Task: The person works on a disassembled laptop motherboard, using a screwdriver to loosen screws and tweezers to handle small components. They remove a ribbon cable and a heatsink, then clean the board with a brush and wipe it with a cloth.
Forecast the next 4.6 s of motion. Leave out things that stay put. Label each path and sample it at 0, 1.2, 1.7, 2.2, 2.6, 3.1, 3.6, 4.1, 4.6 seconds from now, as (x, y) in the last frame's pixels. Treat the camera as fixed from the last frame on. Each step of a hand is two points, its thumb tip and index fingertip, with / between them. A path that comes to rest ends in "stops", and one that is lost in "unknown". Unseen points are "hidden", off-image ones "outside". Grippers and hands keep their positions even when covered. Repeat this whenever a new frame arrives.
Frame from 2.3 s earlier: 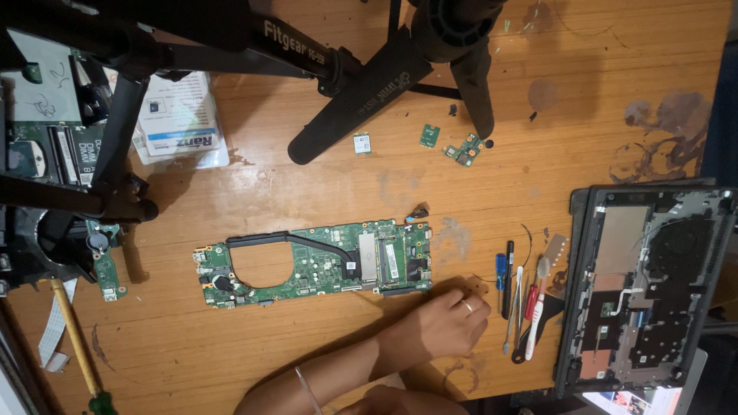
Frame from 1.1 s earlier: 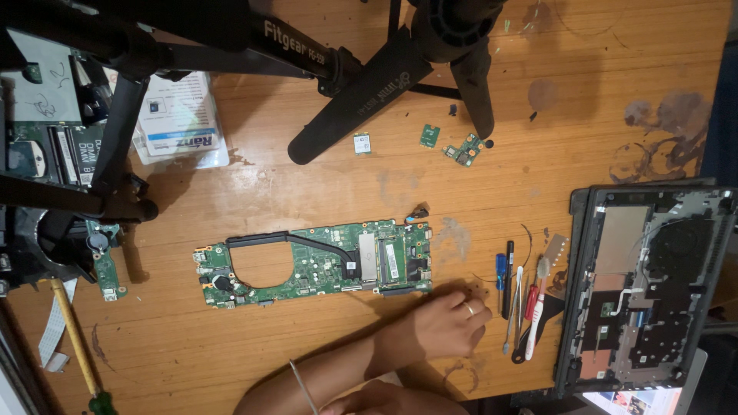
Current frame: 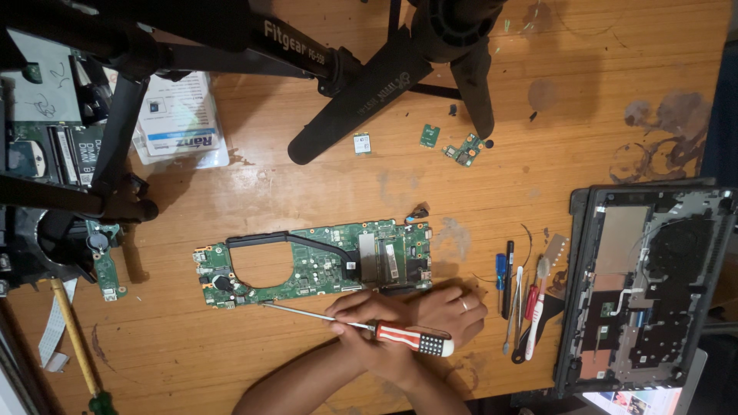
screwdriver with stars-and-stripes handle: (369, 329) (364, 337) (360, 341) (357, 342) (357, 343) (355, 353) (355, 367) stops
left hand: (462, 324)/(469, 319) (465, 336)/(466, 326) (463, 343)/(463, 332) (460, 347)/(456, 336) (453, 352)/(452, 339) (445, 337)/(461, 312) (451, 330)/(451, 318) (453, 325)/(455, 319) (464, 326)/(462, 320)
right hand: (334, 327)/(348, 319) (328, 336)/(340, 329) (326, 341)/(336, 332) (323, 343)/(332, 332) (322, 344)/(331, 333) (320, 352)/(330, 341) (321, 360)/(330, 352) (324, 363)/(334, 357) (318, 367)/(326, 359)

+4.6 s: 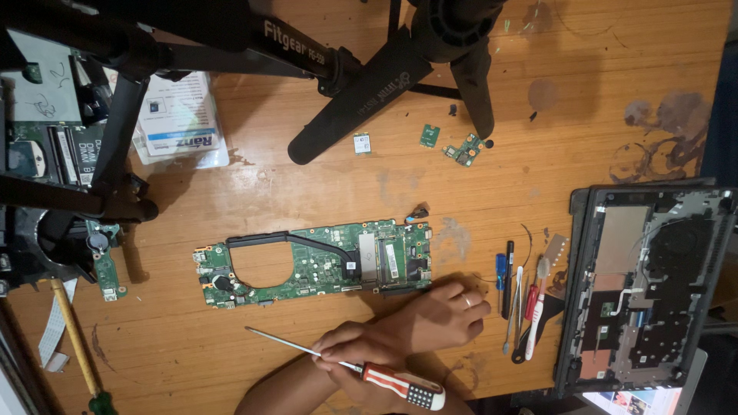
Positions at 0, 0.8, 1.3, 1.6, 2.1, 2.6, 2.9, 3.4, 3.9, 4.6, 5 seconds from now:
screwdriver with stars-and-stripes handle: (355, 367) (357, 370) (395, 380) (428, 314) (464, 242) (457, 218) (456, 214) (455, 213) (455, 212) (513, 240) (513, 240)
black and copper heatsink with heat pipe: (302, 241) (302, 241) (302, 241) (302, 241) (302, 241) (307, 244) (307, 241) (307, 240) (306, 253) (307, 271) (307, 287)
left hand: (465, 326)/(462, 320) (461, 331)/(462, 321) (446, 345)/(468, 314) (373, 338)/(379, 323) (275, 285)/(255, 257) (311, 266)/(324, 253) (316, 252)/(328, 243) (321, 250)/(324, 243) (298, 255)/(316, 254) (320, 280)/(336, 263) (326, 290)/(340, 268)
right hand: (318, 367)/(326, 359) (322, 362)/(331, 357) (416, 393)/(372, 373) outside/(482, 407) (453, 253)/(463, 242) (450, 228)/(462, 220) (446, 225)/(459, 216) (445, 224)/(458, 215) (426, 255)/(433, 244) (381, 264)/(378, 254) (377, 263)/(376, 250)

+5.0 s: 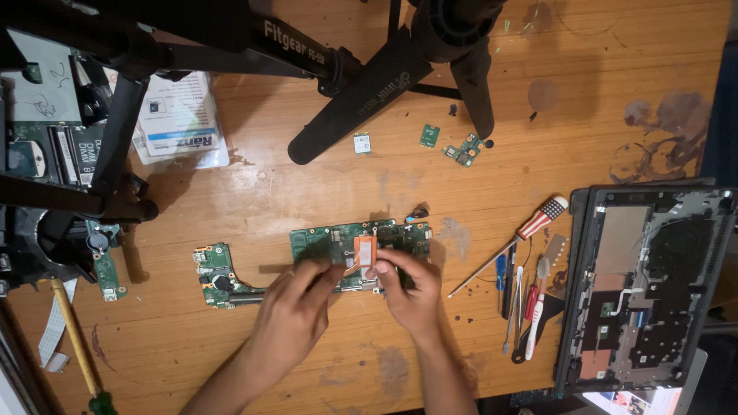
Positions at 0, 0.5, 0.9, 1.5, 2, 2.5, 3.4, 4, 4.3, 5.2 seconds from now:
black and copper heatsink with heat pipe: (307, 288) (302, 293) (302, 293) (305, 293) (309, 287) (312, 286) (310, 293) (312, 288) (276, 305) (284, 299)
left hand: (326, 292)/(340, 270) (315, 297)/(333, 273) (314, 298)/(331, 273) (315, 306)/(335, 279) (272, 297)/(254, 275) (267, 297)/(254, 274) (235, 305)/(225, 286) (240, 297)/(233, 285) (213, 304)/(205, 294) (205, 309)/(199, 314)
right hand: (377, 264)/(376, 251) (374, 264)/(371, 251) (369, 274)/(369, 258) (375, 279)/(366, 280) (392, 273)/(383, 278) (400, 273)/(389, 267) (397, 272)/(387, 268) (395, 266)/(384, 262) (354, 293)/(347, 284) (351, 304)/(344, 304)

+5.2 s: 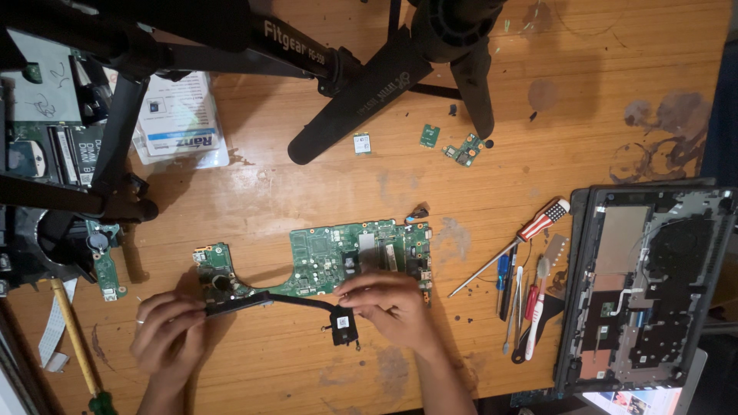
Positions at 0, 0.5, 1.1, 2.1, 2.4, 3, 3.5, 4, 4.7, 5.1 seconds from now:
black and copper heatsink with heat pipe: (283, 299) (280, 301) (280, 307) (337, 289) (284, 330) (290, 266) (299, 254) (299, 242) stops
left hand: (204, 309)/(198, 313) (202, 310)/(191, 310) (178, 311)/(176, 312) (175, 328)/(169, 296) (184, 360)/(195, 326) (217, 275)/(211, 261) (230, 263)/(228, 251) (236, 254)/(230, 237) stops
right hand: (350, 303)/(343, 303) (349, 309)/(344, 309) (357, 308)/(355, 311) (422, 305)/(422, 309) (350, 339)/(347, 346) (359, 309)/(358, 277) (357, 299)/(360, 251) (353, 296)/(354, 245) (362, 282)/(358, 241) (361, 280)/(355, 248)

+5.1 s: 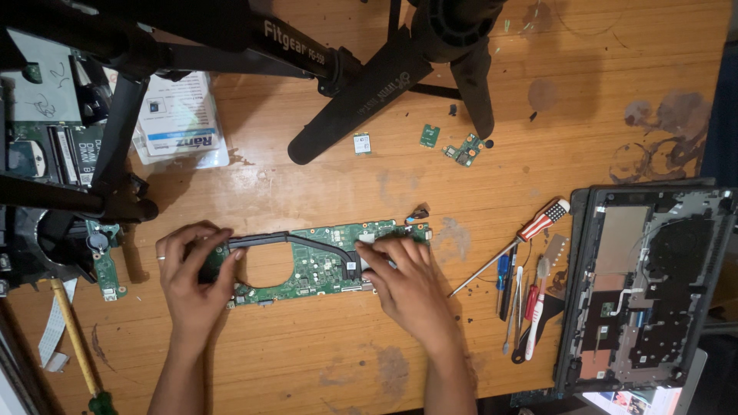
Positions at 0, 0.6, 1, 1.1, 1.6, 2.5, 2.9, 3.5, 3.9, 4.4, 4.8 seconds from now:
screwdriver with stars-and-stripes handle: (514, 242) (514, 242) (514, 242) (514, 242) (514, 242) (514, 240) (609, 295) (574, 380) (575, 383) (562, 369) (562, 378)
left hand: (242, 251)/(229, 232) (232, 253)/(223, 237) (221, 272)/(208, 259) (228, 283)/(210, 262) (233, 293)/(216, 267) (237, 288)/(219, 260) (246, 291)/(225, 265) (437, 346)/(446, 328) (460, 342)/(458, 331) (448, 319)/(449, 321) (458, 326)/(462, 322)
right hand: (362, 279)/(355, 246) (376, 274)/(355, 247) (426, 282)/(421, 279) (452, 287)/(449, 282) (515, 303)/(520, 298) (488, 256)/(492, 261) (570, 326)/(562, 326) (566, 353)/(556, 345) (550, 347)/(547, 340) (551, 365)/(540, 359) (519, 356)/(507, 346)

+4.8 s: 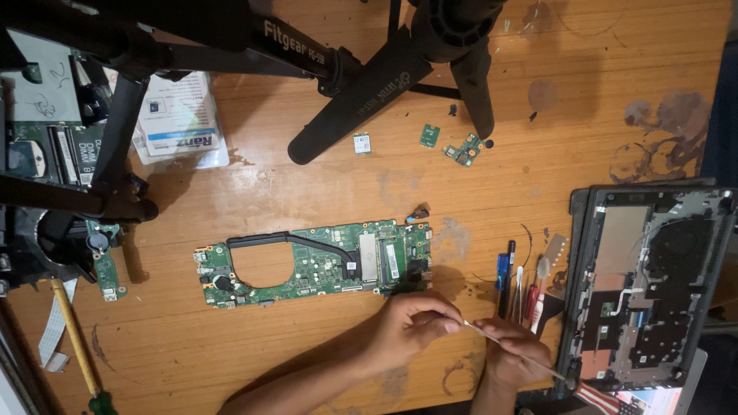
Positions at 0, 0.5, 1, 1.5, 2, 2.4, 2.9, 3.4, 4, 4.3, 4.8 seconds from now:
screwdriver with stars-and-stripes handle: (560, 377) (559, 381) (563, 375) (560, 384) (556, 385) (555, 389) (554, 304) (538, 276) (532, 274) (533, 267) (533, 267)
black and copper heatsink with heat pipe: (302, 241) (302, 241) (302, 241) (302, 241) (302, 241) (302, 241) (302, 241) (302, 241) (301, 240) (292, 251) (317, 277)
red and white toothbrush: (537, 309) (537, 309) (537, 309) (537, 309) (537, 309) (537, 309) (537, 309) (555, 280) (558, 291) (552, 305) (552, 305)
left hand: (456, 325)/(461, 321) (455, 326)/(459, 321) (450, 329)/(454, 328) (451, 333)/(457, 327) (447, 329)/(453, 327) (447, 329)/(452, 324) (454, 336)/(464, 321) (378, 313)/(380, 293) (271, 249)/(280, 225) (249, 264)/(261, 242) (288, 293)/(310, 278)
right hand: (518, 355)/(505, 345) (504, 358)/(498, 348) (506, 355)/(496, 342) (519, 364)/(497, 352) (509, 357)/(494, 349) (515, 360)/(497, 349) (519, 308)/(532, 298) (514, 297)/(541, 282) (523, 291)/(537, 282) (482, 304)/(491, 292) (368, 298)/(374, 274)

